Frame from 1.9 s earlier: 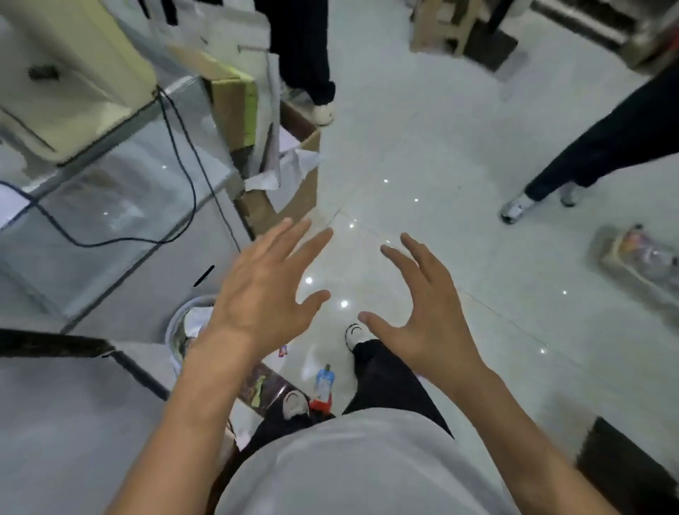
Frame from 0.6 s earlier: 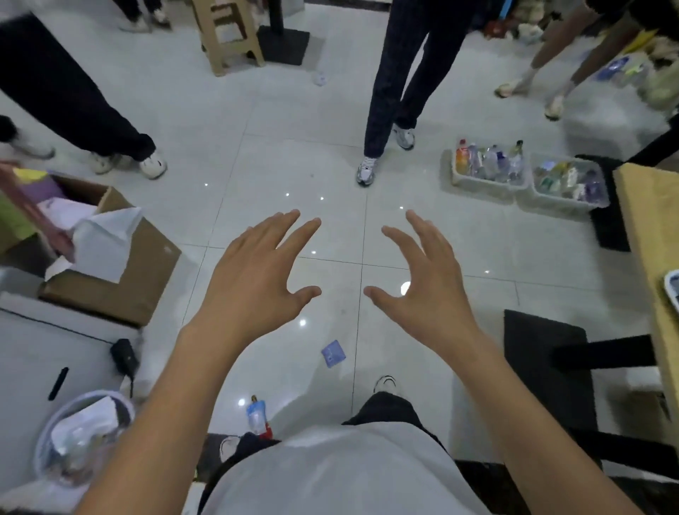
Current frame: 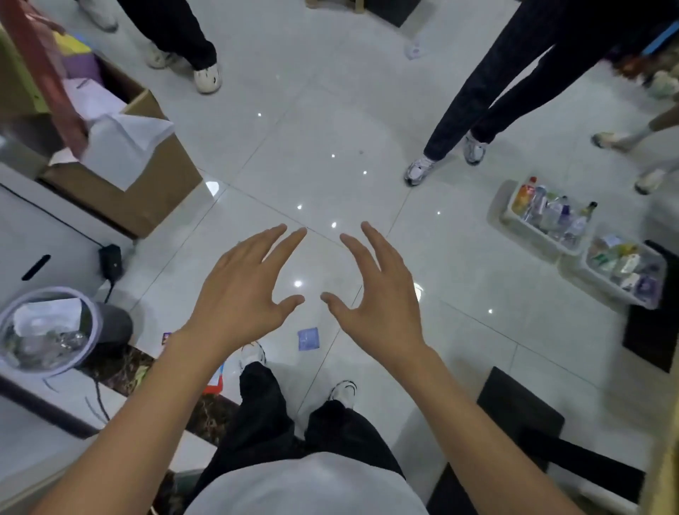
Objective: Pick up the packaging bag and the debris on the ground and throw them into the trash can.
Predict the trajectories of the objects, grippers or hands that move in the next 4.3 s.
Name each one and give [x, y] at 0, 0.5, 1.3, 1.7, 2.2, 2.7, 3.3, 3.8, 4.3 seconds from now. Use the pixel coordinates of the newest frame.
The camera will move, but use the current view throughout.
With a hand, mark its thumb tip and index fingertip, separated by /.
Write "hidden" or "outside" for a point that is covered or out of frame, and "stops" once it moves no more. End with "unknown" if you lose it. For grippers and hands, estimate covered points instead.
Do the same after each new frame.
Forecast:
small blue-purple packet: [309, 339] [309, 339] [305, 347] [298, 332] [314, 336] [192, 378] outside outside outside
left hand: [304, 294]/[297, 224] [284, 319]/[271, 280] [284, 352]/[274, 319] [284, 350]/[264, 314] [279, 344]/[231, 288] [114, 461]/outside outside outside [22, 384]/outside
right hand: [325, 292]/[346, 234] [300, 320]/[314, 290] [305, 352]/[306, 348] [295, 336]/[297, 329] [297, 345]/[305, 322] [168, 402]/[153, 369] outside outside outside

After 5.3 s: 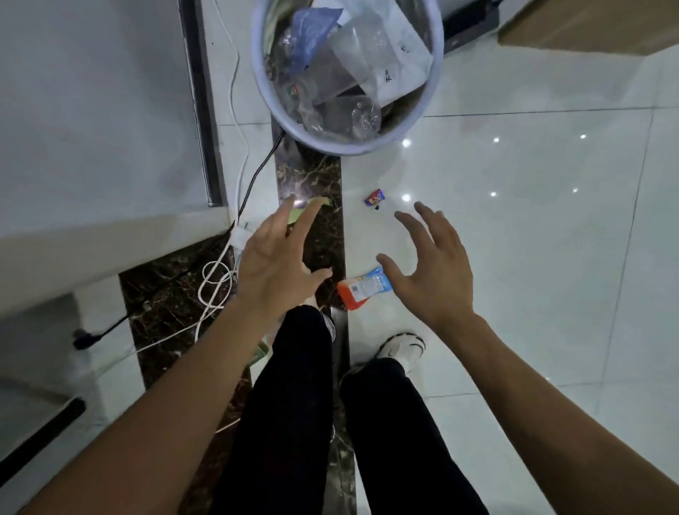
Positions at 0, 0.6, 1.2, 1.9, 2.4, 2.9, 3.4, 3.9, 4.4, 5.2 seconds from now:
green wrapper: [298, 212] [323, 204] [331, 217] [293, 139] [276, 85] [286, 15] [287, 26] stops
small red and purple candy wrapper: [375, 198] [374, 200] [379, 209] [446, 140] [411, 0] stops
blue and orange spout pouch: [366, 287] [366, 287] [366, 287] [366, 287] [366, 287] [366, 287] [366, 287] [366, 287] [362, 291] [393, 296]
left hand: [331, 272]/[316, 197] [321, 234]/[321, 194] [314, 226]/[329, 204] [285, 157]/[284, 116] [282, 98]/[276, 80] [297, 24]/outside [291, 123]/[261, 66] [397, 380]/[388, 311] [412, 355]/[409, 275] [402, 350]/[381, 278]
right hand: [382, 256]/[400, 214] [371, 222]/[366, 195] [393, 213]/[383, 212] [446, 143]/[445, 138] [400, 1]/outside [426, 160]/[430, 142] [385, 275]/[393, 257] [412, 377]/[433, 330] [382, 311]/[372, 281] [401, 314]/[408, 324]

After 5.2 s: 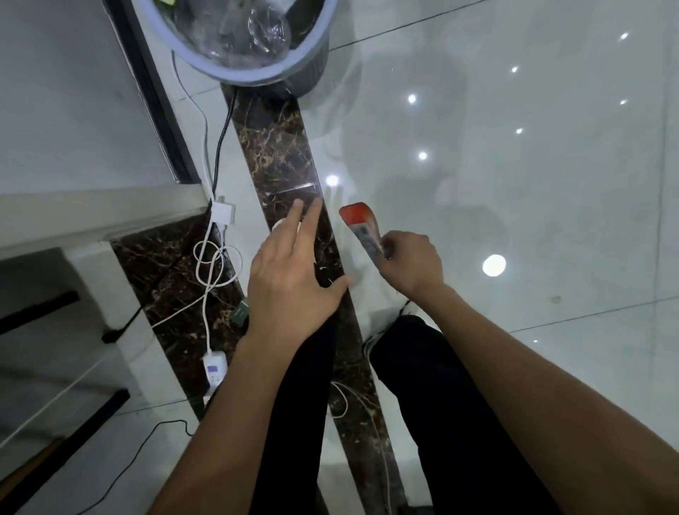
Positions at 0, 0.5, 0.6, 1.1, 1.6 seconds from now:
blue and orange spout pouch: [366, 233] [428, 201] [375, 173] outside outside
left hand: [356, 277]/[314, 200] [364, 237]/[288, 145] [334, 213]/[318, 179] outside outside
right hand: [373, 248]/[384, 258] [429, 245]/[417, 221] [377, 231]/[363, 197] [273, 60]/[292, 36] [240, 34]/outside

